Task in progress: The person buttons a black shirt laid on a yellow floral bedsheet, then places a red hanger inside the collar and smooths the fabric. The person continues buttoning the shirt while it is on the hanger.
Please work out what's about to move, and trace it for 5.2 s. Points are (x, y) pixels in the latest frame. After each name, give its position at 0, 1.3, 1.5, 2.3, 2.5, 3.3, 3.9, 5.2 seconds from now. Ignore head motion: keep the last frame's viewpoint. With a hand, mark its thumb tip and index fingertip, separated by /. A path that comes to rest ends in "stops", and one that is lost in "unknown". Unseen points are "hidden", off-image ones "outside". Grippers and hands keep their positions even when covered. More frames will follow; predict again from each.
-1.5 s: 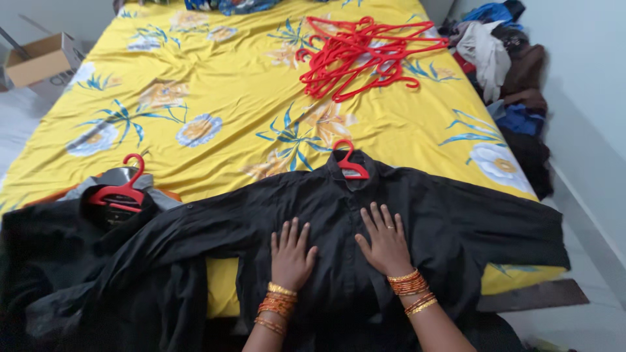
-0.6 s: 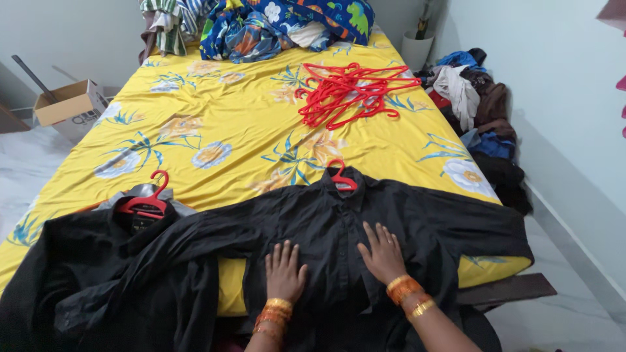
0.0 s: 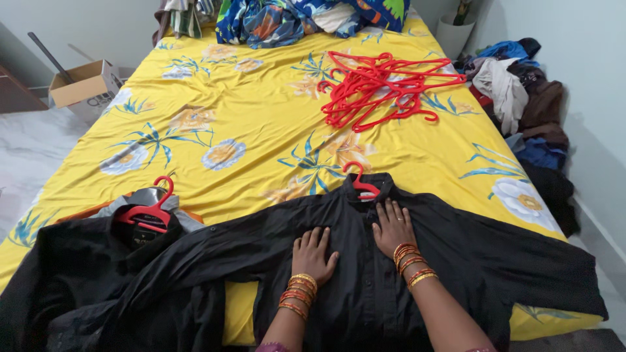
black button-up shirt: (368, 284) (366, 280) (371, 283) (375, 284) (375, 290) (379, 297) (379, 304) (372, 291)
left hand: (336, 255)/(324, 229) (331, 258)/(320, 233) (318, 289)/(308, 262) outside/(288, 351) outside outside outside (380, 278)/(368, 280)
right hand: (374, 224)/(380, 203) (374, 252)/(384, 225) (388, 288)/(392, 258) (471, 337)/(507, 315) (467, 348)/(486, 336) outside outside (459, 265)/(471, 245)

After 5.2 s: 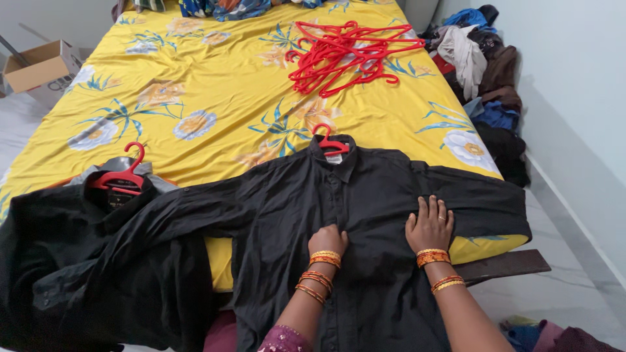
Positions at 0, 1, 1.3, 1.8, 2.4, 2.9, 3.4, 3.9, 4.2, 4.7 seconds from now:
left hand: (346, 233)/(335, 236) (265, 223)/(258, 205) (266, 219)/(256, 203) (268, 221)/(251, 202) (342, 235)/(334, 207) (345, 241)/(340, 219) (336, 237)/(337, 213) (340, 238)/(332, 211) stops
right hand: (413, 215)/(423, 198) (339, 255)/(326, 228) (328, 257)/(312, 246) (343, 265)/(327, 252) (337, 202)/(346, 180) (341, 177)/(340, 171) (338, 209)/(341, 185) (334, 277)/(344, 233) (346, 277)/(348, 245) (339, 297)/(339, 286)

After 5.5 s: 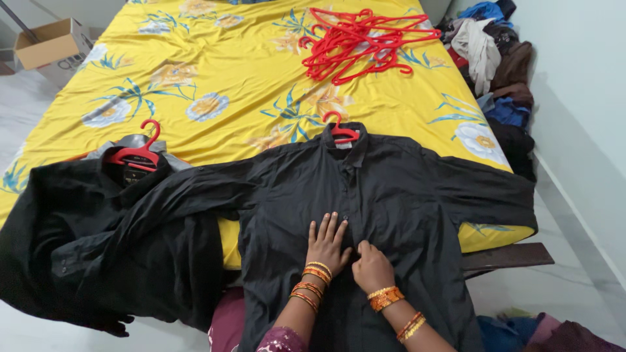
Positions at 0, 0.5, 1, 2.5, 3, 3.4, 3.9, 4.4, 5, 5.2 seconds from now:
left hand: (350, 249)/(343, 220) (352, 248)/(345, 216) (347, 253)/(356, 220) (349, 254)/(363, 223) (348, 254)/(362, 224) (352, 252)/(361, 220) (341, 195)/(336, 192) (340, 193)/(336, 194) (342, 187)/(344, 191) (342, 188)/(343, 192)
right hand: (360, 258)/(361, 250) (355, 268)/(354, 253) (358, 191)/(354, 185) (342, 161)/(342, 153) (345, 145)/(345, 145) (350, 161)/(351, 156) (347, 198)/(352, 187) (349, 190)/(354, 188) (351, 192)/(351, 189) (353, 188)/(350, 190)

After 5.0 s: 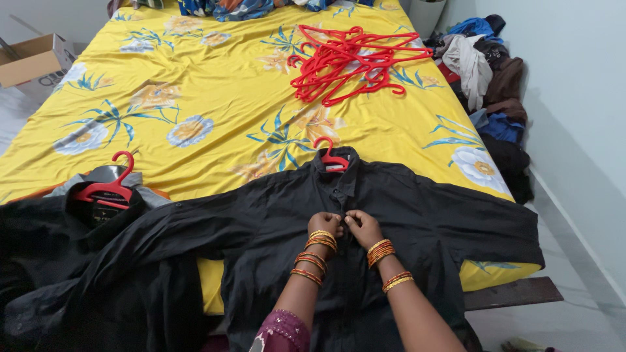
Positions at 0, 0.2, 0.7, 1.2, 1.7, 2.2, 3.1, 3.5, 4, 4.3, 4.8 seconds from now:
left hand: (338, 215)/(340, 219) (337, 216)/(339, 220) (341, 215)/(337, 221) (335, 218)/(329, 211) (334, 218)/(322, 204) (340, 221)/(319, 206) (335, 229)/(325, 209) (343, 256)/(337, 253) (342, 249)/(338, 248) (343, 247)/(344, 247) (343, 245)/(344, 247)
right hand: (347, 219)/(347, 216) (349, 215)/(346, 216) (342, 221)/(344, 219) (345, 220)/(343, 217) (341, 219)/(341, 219) (343, 219)/(341, 221) (345, 224)/(345, 219) (354, 258)/(360, 248) (352, 255)/(356, 248) (350, 250)/(353, 251) (350, 248)/(350, 249)

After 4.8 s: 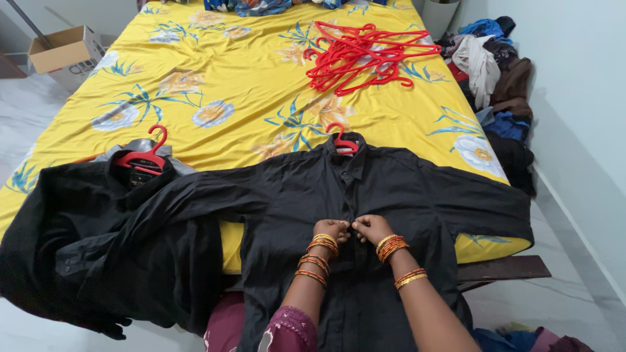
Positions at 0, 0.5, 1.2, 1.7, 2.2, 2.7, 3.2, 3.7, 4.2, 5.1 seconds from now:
left hand: (347, 221)/(348, 224) (347, 222)/(347, 226) (344, 223)/(344, 226) (344, 221)/(344, 224) (343, 224)/(344, 224) (345, 222)/(343, 223) (344, 222)/(341, 218) (343, 223)/(341, 227) (344, 224)/(339, 226) (339, 242)/(339, 242)
right hand: (353, 224)/(353, 225) (357, 220)/(353, 225) (348, 228)/(351, 226) (349, 226)/(351, 227) (349, 226)/(352, 223) (349, 224)/(350, 225) (348, 223)/(352, 223) (348, 223)/(351, 223) (350, 223)/(350, 224) (355, 243)/(359, 237)

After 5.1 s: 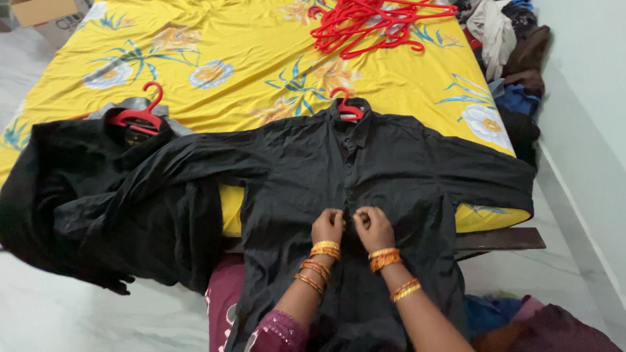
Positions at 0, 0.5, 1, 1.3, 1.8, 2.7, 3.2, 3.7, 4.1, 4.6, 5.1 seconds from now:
left hand: (339, 215)/(339, 215) (347, 225)/(341, 226) (345, 226)/(341, 227) (346, 226)/(341, 222) (346, 225)/(341, 226) (349, 225)/(348, 227) (348, 225)/(347, 228) (352, 223)/(347, 229) (346, 222)/(345, 227) (342, 224)/(343, 225) (312, 180)/(303, 157)
right hand: (356, 216)/(359, 210) (358, 225)/(362, 222) (353, 227)/(356, 223) (355, 227)/(356, 219) (351, 226)/(355, 223) (356, 226)/(355, 223) (357, 225)/(355, 224) (353, 227)/(355, 224) (351, 227)/(354, 225) (351, 226)/(349, 230) (388, 192)/(398, 170)

